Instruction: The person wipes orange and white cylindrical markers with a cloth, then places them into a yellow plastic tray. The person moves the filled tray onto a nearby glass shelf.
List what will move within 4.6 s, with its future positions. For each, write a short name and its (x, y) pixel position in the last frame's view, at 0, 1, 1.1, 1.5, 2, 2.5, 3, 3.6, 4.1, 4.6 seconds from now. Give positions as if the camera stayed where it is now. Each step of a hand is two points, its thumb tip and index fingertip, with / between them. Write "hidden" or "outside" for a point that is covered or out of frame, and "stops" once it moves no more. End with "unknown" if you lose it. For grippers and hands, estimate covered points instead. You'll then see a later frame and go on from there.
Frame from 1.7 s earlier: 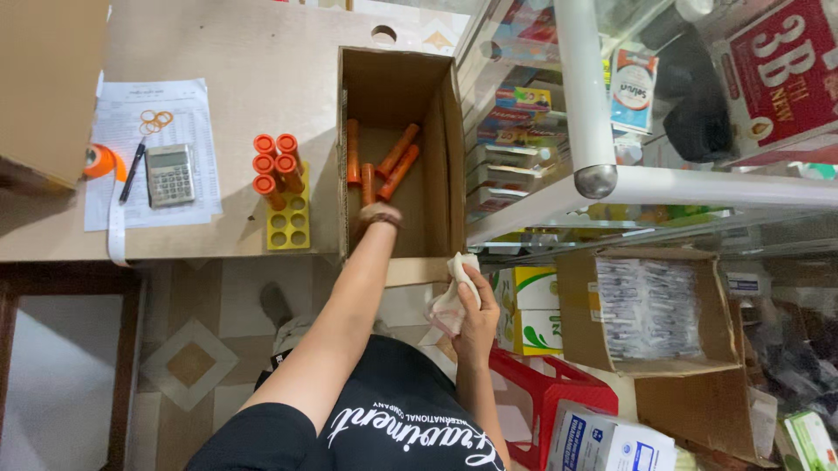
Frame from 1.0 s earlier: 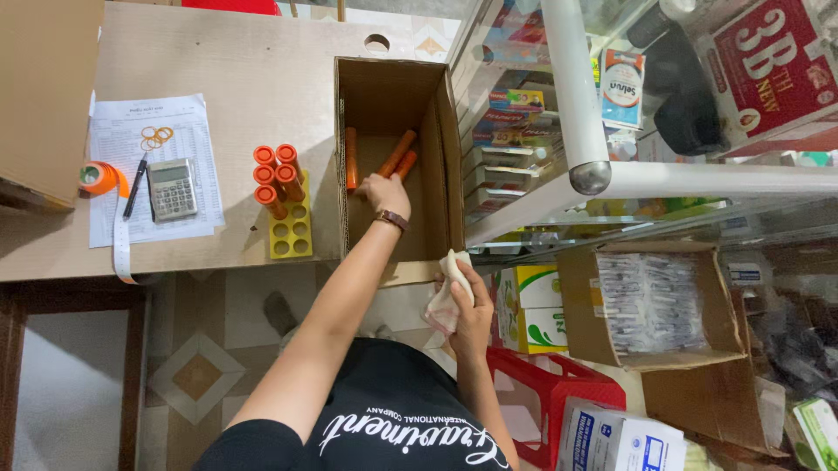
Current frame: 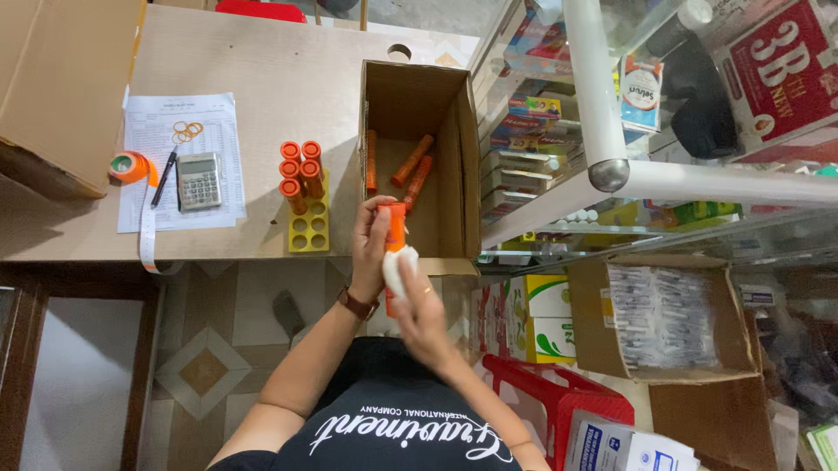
orange tube: (394, 251) (389, 238) (393, 238) (401, 244) (420, 222) (389, 219) (389, 224) (313, 181) (313, 189) (317, 190)
white cloth: (397, 270) (398, 281) (405, 283) (431, 285) (428, 240) (415, 271) (421, 275) (451, 271) stops
left hand: (385, 214)/(393, 204) (363, 199)/(373, 183) (365, 198)/(383, 181) (374, 192)/(405, 186) (413, 213)/(425, 204) (361, 182)/(376, 172) (378, 201)/(373, 176) (314, 180)/(310, 151) (307, 189)/(319, 175) (314, 190)/(327, 178)
right hand: (399, 295)/(406, 256) (390, 305)/(386, 275) (398, 302)/(396, 273) (420, 301)/(424, 272) (412, 257)/(418, 224) (409, 292)/(402, 271) (413, 294)/(412, 279) (453, 269)/(454, 249) stops

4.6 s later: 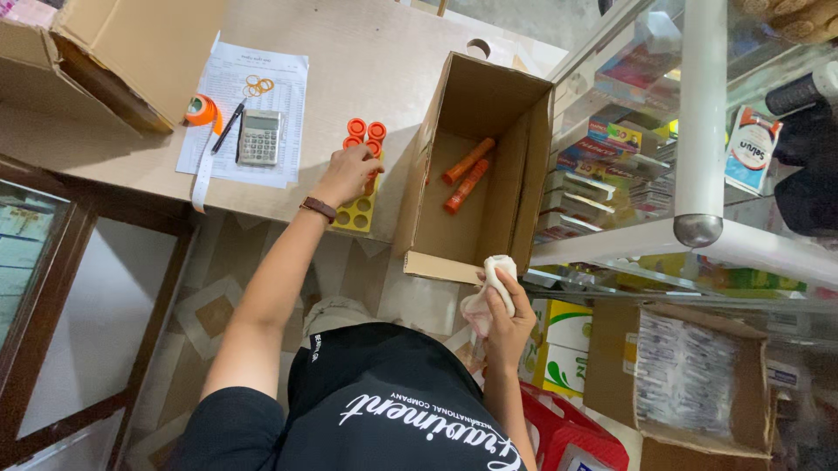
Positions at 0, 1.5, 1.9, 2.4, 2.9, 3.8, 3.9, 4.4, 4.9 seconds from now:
orange tube: (466, 186) (472, 183) (477, 196) (452, 251) (463, 247) (450, 237) (454, 245) (474, 284) (456, 227)
white cloth: (490, 290) (513, 311) (512, 304) (486, 287) (452, 272) (451, 283) (456, 284) (494, 262) (460, 275)
left hand: (367, 176)/(382, 167) (465, 200)/(456, 195) (474, 193)/(482, 188) (454, 201)/(466, 188) (447, 215)/(473, 214) (430, 192)/(459, 189) (435, 192)/(468, 193) (470, 228)/(490, 225) (436, 184)/(454, 177)
right hand: (491, 291)/(497, 271) (511, 315)/(520, 299) (532, 304)/(541, 287) (504, 290)/(509, 258) (439, 295)/(453, 262) (442, 303)/(446, 276) (448, 308)/(453, 279) (488, 281)/(500, 254) (448, 292)/(447, 272)

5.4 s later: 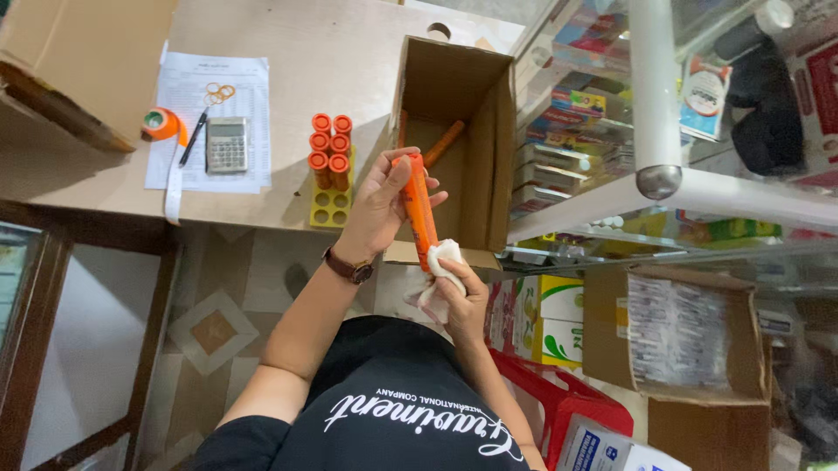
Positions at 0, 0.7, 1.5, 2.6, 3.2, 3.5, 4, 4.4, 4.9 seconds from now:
orange tube: (419, 212) (315, 174) (318, 178) (317, 188) stops
orange tube: (443, 144) (443, 144) (443, 144) (443, 144) (443, 148) (438, 151) (446, 172) (419, 218) (422, 235)
white cloth: (443, 272) (459, 267) (458, 263) (479, 283) (486, 291) (478, 280) (486, 271) (484, 254) (417, 262)
left hand: (398, 161)/(414, 151) (327, 170)/(314, 148) (331, 183)/(319, 159) (462, 161)/(461, 144) (432, 171)/(421, 164) (434, 169)/(426, 166) (450, 165)/(452, 151) (419, 163)/(436, 152) (404, 193)/(436, 194)
right hand: (439, 280)/(439, 262) (460, 266)/(461, 246) (460, 262)/(460, 243) (480, 283)/(482, 266) (486, 292)/(489, 275) (478, 280)/(480, 264) (512, 268)/(511, 251) (499, 255)/(507, 225) (408, 287)/(411, 252)

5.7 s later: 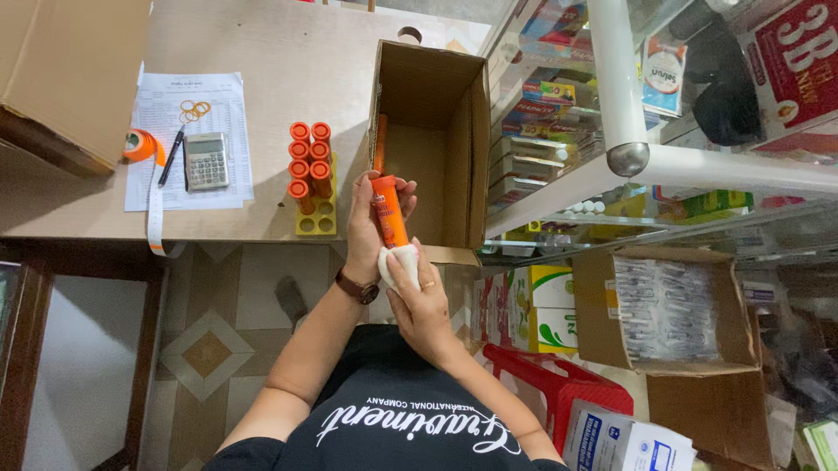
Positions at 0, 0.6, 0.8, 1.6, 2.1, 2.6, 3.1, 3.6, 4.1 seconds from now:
orange tube: (392, 222) (418, 229) (430, 236) (403, 194) (367, 191) (317, 171) (322, 184) stops
white cloth: (398, 266) (444, 264) (468, 247) (430, 254) (432, 252) (447, 249) (443, 251) (446, 250) (468, 257)
left hand: (362, 183)/(378, 175) (392, 176)/(423, 174) (409, 186)/(434, 184) (377, 165)/(392, 158) (359, 165)/(354, 146) (334, 177)/(320, 154) (336, 197)/(328, 173) (338, 174)/(330, 150) (435, 136)/(437, 128)
right hand: (392, 289)/(390, 257) (437, 277)/(442, 249) (467, 256)/(469, 229) (422, 273)/(420, 251) (425, 261)/(426, 240) (443, 249)/(444, 230) (439, 252)/(439, 233) (441, 255)/(441, 235) (464, 258)/(469, 238)

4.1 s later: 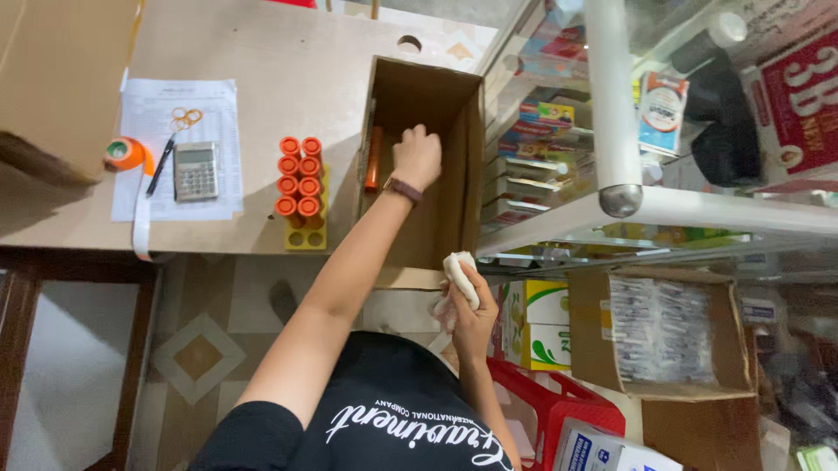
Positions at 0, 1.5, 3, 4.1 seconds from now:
orange tube: (373, 158) (417, 189) (382, 246) (409, 236)
white cloth: (457, 284) (463, 285) (381, 289) (410, 262)
left hand: (429, 156)/(431, 147) (410, 190)/(417, 174) (353, 214)/(374, 208) (397, 223)/(406, 214)
right hand: (453, 285)/(459, 264) (472, 284)/(485, 262) (378, 311)/(374, 278) (405, 279)/(400, 248)

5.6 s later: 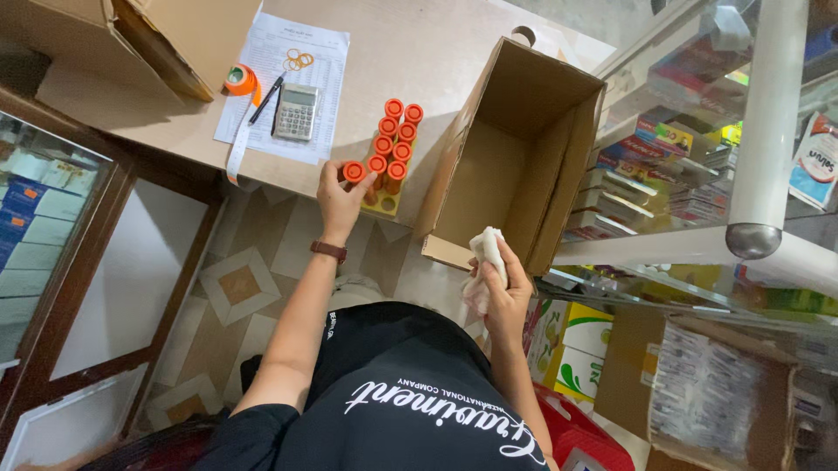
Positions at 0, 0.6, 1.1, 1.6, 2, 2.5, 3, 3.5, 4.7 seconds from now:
orange tube: (402, 153) (402, 153) (402, 153) (402, 153) (403, 154) (385, 190) (366, 210) (350, 208) (467, 431)
orange tube: (376, 169) (376, 169) (376, 169) (376, 169) (378, 168) (355, 198) (334, 220) (321, 215) (440, 401)
orange tube: (395, 177) (395, 177) (395, 177) (395, 177) (396, 178) (375, 212) (356, 233) (340, 230) (439, 427)
orange tube: (357, 178) (370, 189) (372, 192) (372, 192) (372, 192) (346, 219) (325, 243) (311, 239) (408, 394)
white cloth: (484, 266) (491, 260) (421, 245) (410, 237) (428, 243) stops
yellow plastic tray: (388, 181) (388, 181) (388, 181) (387, 181) (387, 180) (374, 214) (354, 235) (338, 237) (447, 404)
left hand: (373, 173)/(350, 165) (391, 187)/(368, 173) (365, 211)/(351, 185) (384, 193)/(350, 174) (389, 198)/(350, 183) (380, 225)/(371, 209) (351, 254)/(335, 237) (334, 254)/(341, 243) (413, 407)/(418, 379)
right hand: (486, 265)/(495, 239) (490, 282)/(518, 237) (442, 261)/(428, 243) (417, 246)/(426, 231) (455, 277)/(459, 259) (455, 326)/(448, 318) (402, 314)/(394, 306) (362, 312)/(358, 305) (505, 396)/(488, 379)

